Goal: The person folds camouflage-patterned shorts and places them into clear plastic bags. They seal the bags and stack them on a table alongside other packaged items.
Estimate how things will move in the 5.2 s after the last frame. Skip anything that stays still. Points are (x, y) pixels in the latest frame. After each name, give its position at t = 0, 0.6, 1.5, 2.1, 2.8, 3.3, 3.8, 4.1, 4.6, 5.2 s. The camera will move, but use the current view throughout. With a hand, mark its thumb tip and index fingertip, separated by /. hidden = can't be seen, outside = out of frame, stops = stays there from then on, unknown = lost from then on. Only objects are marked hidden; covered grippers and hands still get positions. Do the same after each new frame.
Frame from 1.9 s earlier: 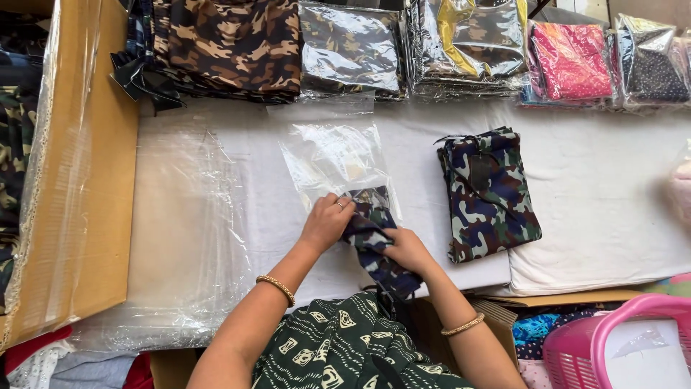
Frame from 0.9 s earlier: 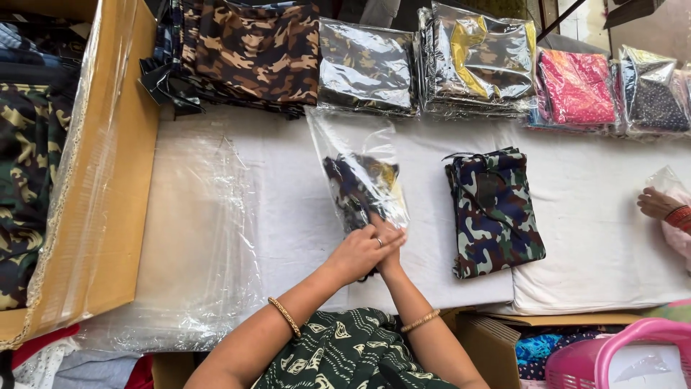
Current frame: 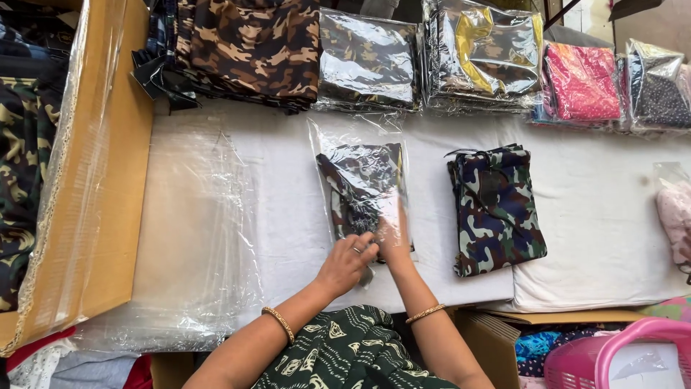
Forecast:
navy-green camouflage shorts: (364, 194) (360, 203) (360, 191) (354, 182) (354, 179) (354, 175) (348, 171) (346, 175) (361, 187) (353, 189)
clear plastic bag: (361, 186) (359, 190) (358, 188) (355, 191) (353, 181) (353, 179) (348, 174) (347, 179) (362, 192) (356, 197)
left hand: (364, 261)/(376, 248) (339, 251)/(327, 237) (326, 256)/(330, 243) (332, 267)/(337, 253) (320, 230)/(320, 223) (302, 147)/(297, 145) (290, 153)/(290, 154) (286, 155)/(286, 153) (303, 165)/(292, 165) (288, 154)/(276, 151)
right hand: (380, 212)/(387, 193) (350, 233)/(352, 216) (362, 239)/(346, 221) (358, 234)/(346, 211) (316, 185)/(312, 168) (315, 157)/(309, 140) (304, 158)/(300, 137) (306, 163)/(302, 142) (336, 193)/(331, 174) (349, 271)/(335, 251)

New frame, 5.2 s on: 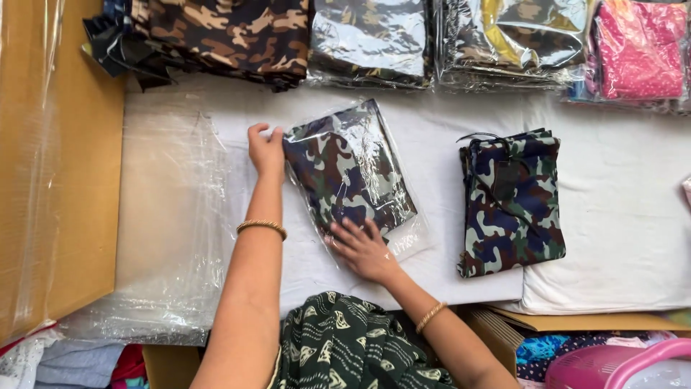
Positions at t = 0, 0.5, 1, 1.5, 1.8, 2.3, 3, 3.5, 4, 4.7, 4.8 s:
navy-green camouflage shorts: (350, 173) (340, 170) (341, 171) (340, 169) (335, 170) (332, 161) (337, 174) (340, 174) (338, 178) (339, 168) (339, 168)
clear plastic bag: (353, 179) (342, 176) (343, 177) (343, 175) (338, 175) (332, 168) (337, 177) (340, 174) (338, 177) (339, 168) (339, 168)
left hand: (280, 130)/(266, 126) (342, 233)/(328, 223) (363, 243)/(385, 233) (355, 257)/(372, 236) (355, 257)/(373, 237) (303, 256)/(319, 233) (302, 238)/(292, 238) (292, 217)/(287, 223) (300, 216)/(295, 201) (336, 211)/(323, 182) (339, 215)/(325, 186)
right hand: (342, 260)/(328, 240) (370, 253)/(386, 228) (385, 249)/(380, 237) (379, 246)/(384, 231) (379, 246)/(379, 230) (395, 237)/(376, 225) (386, 227)/(387, 223) (391, 208)/(388, 217) (383, 205)/(385, 211) (342, 210)/(344, 183) (343, 210)/(344, 183)

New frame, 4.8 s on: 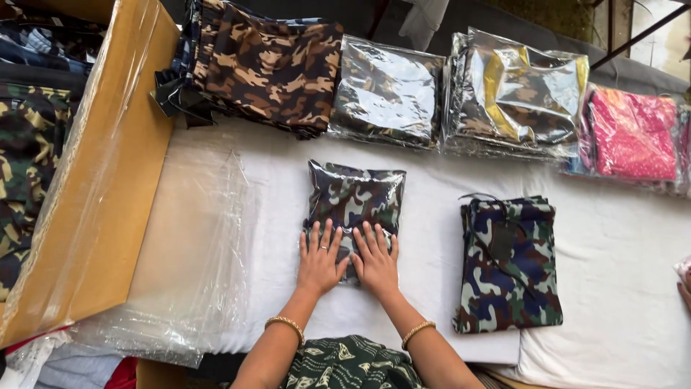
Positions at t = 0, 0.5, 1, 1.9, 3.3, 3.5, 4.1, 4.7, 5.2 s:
navy-green camouflage shorts: (354, 219) (354, 219) (354, 219) (354, 213) (400, 85) (399, 95) stops
clear plastic bag: (354, 219) (354, 219) (354, 219) (354, 213) (400, 85) (399, 95) stops
clear plastic bag: hidden hidden hidden hidden hidden hidden (199, 236) (208, 238) (326, 231)
left hand: (347, 258)/(338, 229) (349, 232)/(345, 204) (350, 217)/(346, 190) (311, 221)/(292, 207) (279, 230)/(273, 216) (262, 226)/(251, 210) (219, 232)/(189, 219) (184, 224)/(182, 227) (341, 260)/(345, 245)
right hand: (352, 254)/(356, 229) (358, 226)/(365, 202) (356, 215)/(364, 190) (357, 276)/(347, 260) (434, 104)/(450, 96) (430, 98)/(449, 69) (366, 130)/(358, 106) (361, 285)/(356, 278) (368, 247)/(375, 228)

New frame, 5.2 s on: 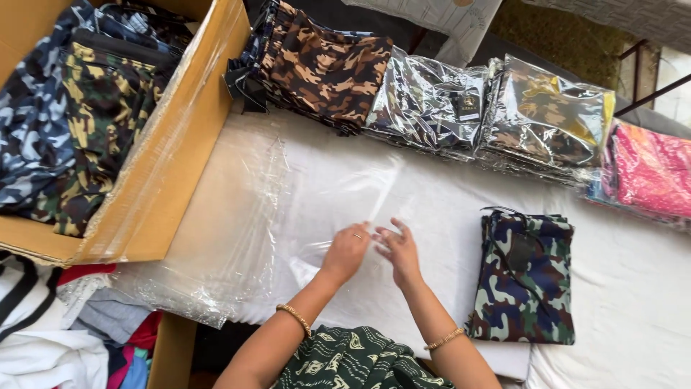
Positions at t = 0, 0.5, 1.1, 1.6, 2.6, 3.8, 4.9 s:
clear plastic bag: (343, 216) (367, 220) (358, 211) (374, 214) (394, 193) stops
navy-green camouflage shorts with drawstring: (524, 278) (524, 278) (524, 278) (524, 278) (524, 278) (454, 252) (394, 240)
left hand: (355, 245)/(361, 231) (337, 202)/(345, 191) (373, 243)/(380, 224) (389, 260)/(400, 251) (379, 267)/(392, 243) (360, 220)/(371, 219) (397, 241)/(386, 228)
right hand: (382, 234)/(389, 219) (369, 306)/(368, 311) (393, 273)/(395, 250) (383, 261)/(378, 247) (530, 307)/(553, 316) (416, 242)/(430, 228) (385, 262)/(389, 249)

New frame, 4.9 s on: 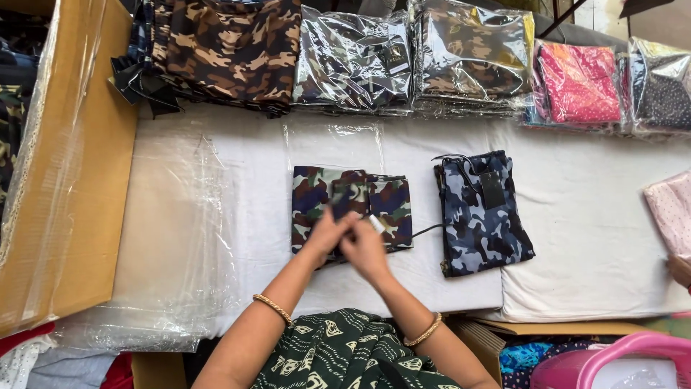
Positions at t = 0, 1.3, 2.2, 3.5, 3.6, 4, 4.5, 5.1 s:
navy-green camouflage shorts with drawstring: (352, 211) (344, 215) (329, 214) (291, 213) (284, 218) (290, 219) (336, 202) (341, 194)
left hand: (352, 213)/(341, 201) (238, 213)/(219, 194) (237, 213)/(222, 193) (231, 202)/(229, 194) (220, 196)/(226, 196) (251, 206)/(223, 188) (305, 249)/(301, 243) (313, 231)/(321, 229)
right hand: (345, 236)/(346, 222) (372, 222)/(375, 208) (334, 223)/(338, 206) (289, 212)/(308, 195) (254, 228)/(264, 214) (335, 218)/(347, 209) (394, 184)/(400, 170) (301, 282)/(285, 269)

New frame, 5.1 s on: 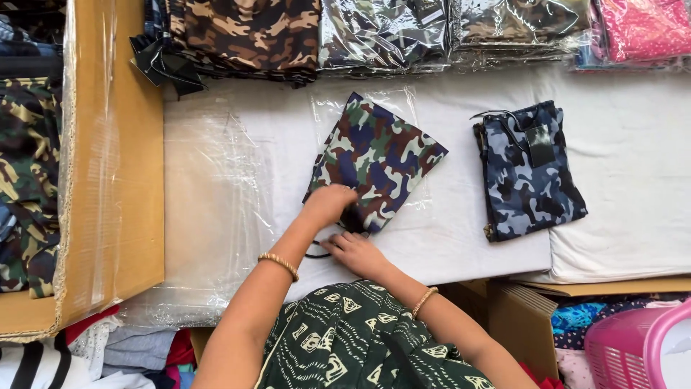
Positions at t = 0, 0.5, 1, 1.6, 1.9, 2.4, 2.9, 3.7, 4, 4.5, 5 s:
left hand: (348, 204)/(356, 200) (359, 179)/(369, 176) (365, 176)/(377, 171) (366, 179)/(376, 173) (364, 179)/(374, 174) (337, 236)/(358, 211) (330, 212)/(341, 199) (345, 195)/(348, 193) (345, 192)/(351, 188) (332, 210)/(345, 205) (344, 201)/(335, 173)
right hand: (340, 254)/(323, 242) (377, 198)/(375, 196) (373, 218)/(366, 208) (369, 197)/(368, 186) (390, 209)/(398, 206) (378, 213)/(377, 205) (361, 237)/(360, 230) (350, 219)/(336, 207) (354, 208)/(347, 198) (362, 245)/(344, 230) (399, 233)/(401, 228)

